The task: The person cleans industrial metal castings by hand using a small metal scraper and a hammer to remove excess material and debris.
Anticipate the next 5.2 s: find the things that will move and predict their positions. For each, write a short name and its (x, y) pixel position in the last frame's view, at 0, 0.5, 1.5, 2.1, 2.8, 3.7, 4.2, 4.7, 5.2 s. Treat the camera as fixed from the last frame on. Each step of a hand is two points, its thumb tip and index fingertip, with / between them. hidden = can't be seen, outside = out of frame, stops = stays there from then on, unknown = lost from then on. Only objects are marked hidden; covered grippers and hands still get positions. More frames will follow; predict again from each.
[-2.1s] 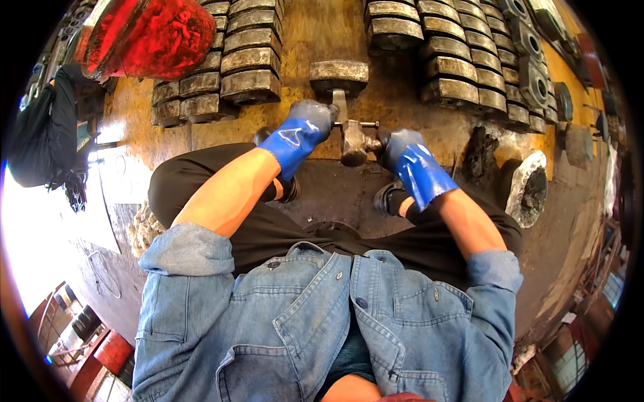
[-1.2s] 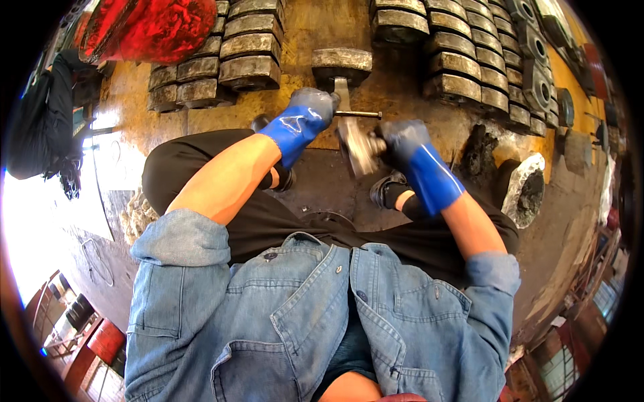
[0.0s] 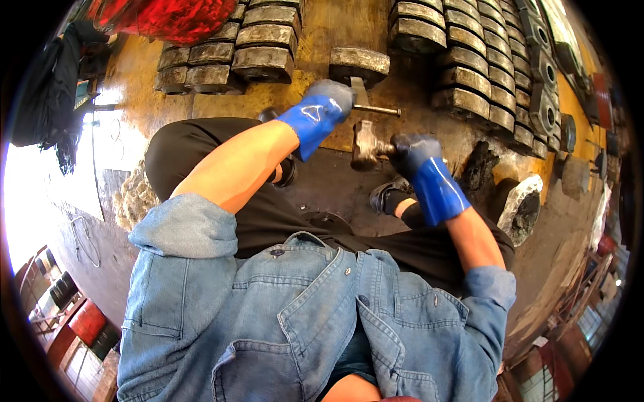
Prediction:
steel hammer: (372, 148) (374, 132) (479, 157) (474, 164) stops
flat metal scraper with T-handle: (360, 97) (359, 99) (352, 103) (355, 105) (357, 100) (417, 100) (439, 73) (434, 82) (439, 86)
metal bearing housing casting: (359, 65) (359, 65) (359, 65) (359, 65) (359, 65) (358, 66) (359, 68) (350, 99) (343, 93)
left hand: (338, 103)/(341, 100) (341, 103)/(344, 102) (328, 104)/(340, 97) (337, 109)/(340, 104) (342, 129)/(345, 117) (329, 51)/(316, 63) (336, 56)/(328, 62) (332, 100)/(335, 103) (302, 86)/(318, 82)
right hand: (396, 148)/(400, 146) (396, 141)/(401, 138) (499, 165)/(498, 162) (502, 162)/(510, 153) (365, 127)/(367, 114) (435, 129)/(431, 109) (457, 106)/(453, 88) (451, 113)/(449, 95) (457, 118)/(455, 98)

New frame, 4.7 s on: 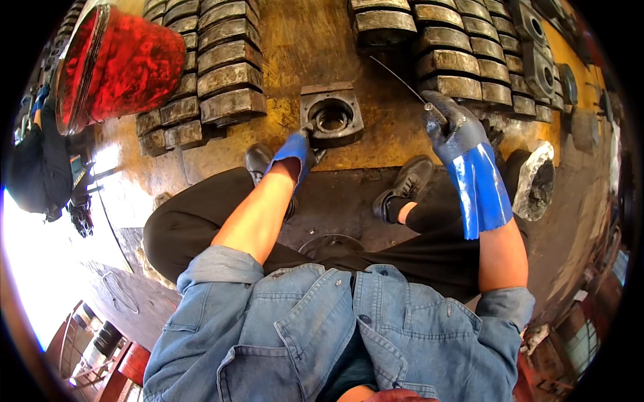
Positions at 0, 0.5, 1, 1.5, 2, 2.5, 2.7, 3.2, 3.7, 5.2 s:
flat metal scraper with T-handle: (408, 86) (414, 90) (400, 104) (390, 137) (328, 151) (340, 154) (349, 146) (338, 151) (346, 126) (368, 149)
metal bearing housing casting: (331, 115) (320, 114) (317, 115) (320, 107) (302, 103) (325, 101) (337, 101) (321, 102) (327, 102) (348, 99)
left hand: (312, 123)/(316, 124) (278, 117)/(289, 113) (292, 116)/(310, 125) (298, 123)/(301, 126) (283, 125)/(282, 129) (309, 126)/(305, 129) (319, 126)/(317, 128) (306, 131)/(301, 124) (312, 124)/(312, 130) (326, 128)/(322, 128)
right hand: (435, 118)/(429, 97) (442, 122)/(436, 100) (428, 133)/(422, 111) (411, 159)/(402, 136) (348, 178)/(345, 167) (352, 192)/(352, 167) (358, 191)/(361, 187) (350, 188)/(354, 174) (357, 163)/(362, 164) (384, 189)/(386, 180)

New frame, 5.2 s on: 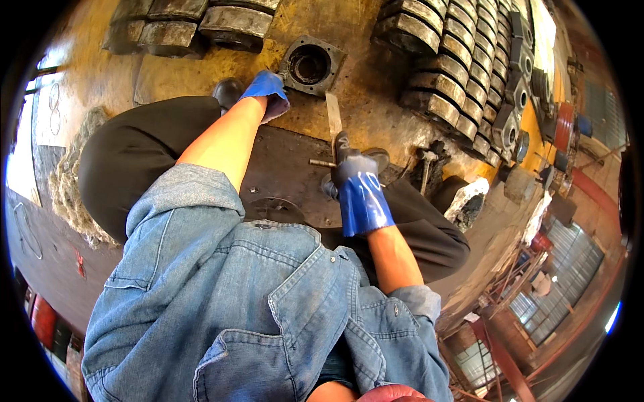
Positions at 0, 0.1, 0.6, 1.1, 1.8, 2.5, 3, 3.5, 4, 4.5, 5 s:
flat metal scraper with T-handle: (335, 120) (324, 105) (341, 119) (359, 82) (323, 113) (325, 105) (304, 96) (283, 88) (272, 88) (289, 52) (318, 76)
metal bearing housing casting: (311, 66) (294, 62) (309, 70) (317, 70) (291, 60) (290, 59) (295, 60) (296, 59) (294, 60) (303, 57) (291, 61)
left hand: (280, 87)/(273, 86) (264, 89)/(261, 89) (281, 78)/(272, 80) (293, 82)/(289, 86) (256, 94)/(255, 95) (258, 73)/(262, 74) (257, 77)/(268, 77) (254, 98)/(258, 95) (253, 91)/(256, 92) (262, 93)/(259, 94) (262, 93)/(256, 90)
right hand: (341, 162)/(342, 154) (332, 148)/(333, 135) (350, 142)/(352, 146) (364, 110)/(368, 113) (338, 159)/(338, 152) (365, 133)/(340, 116) (346, 118)/(321, 108) (310, 117)/(305, 105) (283, 111)/(284, 102) (293, 84)/(296, 86) (331, 117)/(334, 118)

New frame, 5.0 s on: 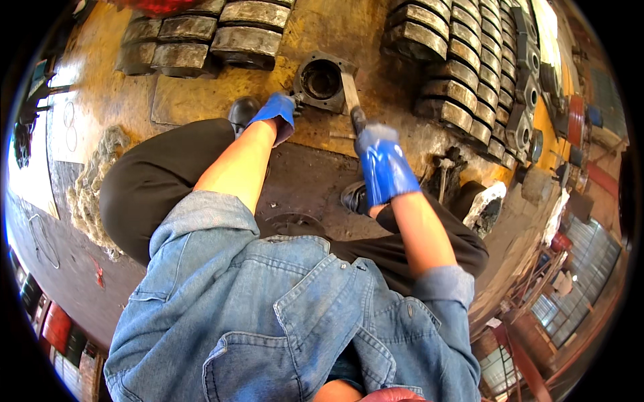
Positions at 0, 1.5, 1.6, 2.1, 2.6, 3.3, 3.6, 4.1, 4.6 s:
flat metal scraper with T-handle: (351, 96) (359, 81) (359, 90) (345, 123) (345, 123) (352, 102) (350, 107) (357, 88) (360, 73)
left hand: (297, 111)/(292, 108) (295, 106)/(289, 106) (294, 113)/(288, 109) (297, 93)/(302, 101) (308, 102)/(324, 107) (314, 112)/(326, 103) (297, 91)/(323, 99) (301, 88)/(323, 99) (298, 89)/(308, 95)
right hand: (363, 137)/(366, 137) (381, 107)/(377, 101) (383, 117)/(376, 109) (357, 163)/(360, 156) (351, 162)/(353, 151) (355, 145)/(357, 148) (358, 145)/(362, 149) (365, 132)/(366, 131) (389, 103)/(379, 91)

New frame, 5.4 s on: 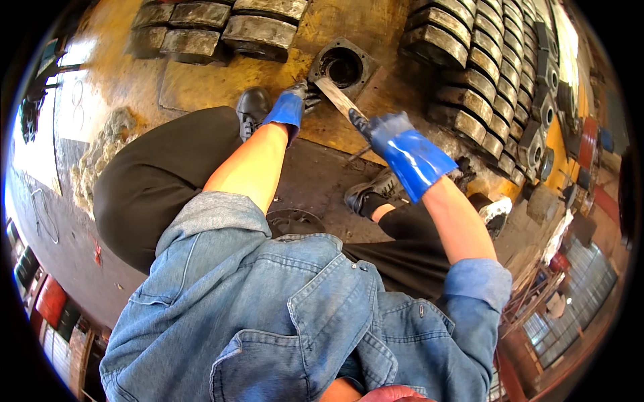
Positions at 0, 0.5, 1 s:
flat metal scraper with T-handle: (342, 103) (333, 76) (370, 91)
right hand: (375, 134)/(368, 128) (351, 115)/(355, 114) (373, 107)/(364, 110)

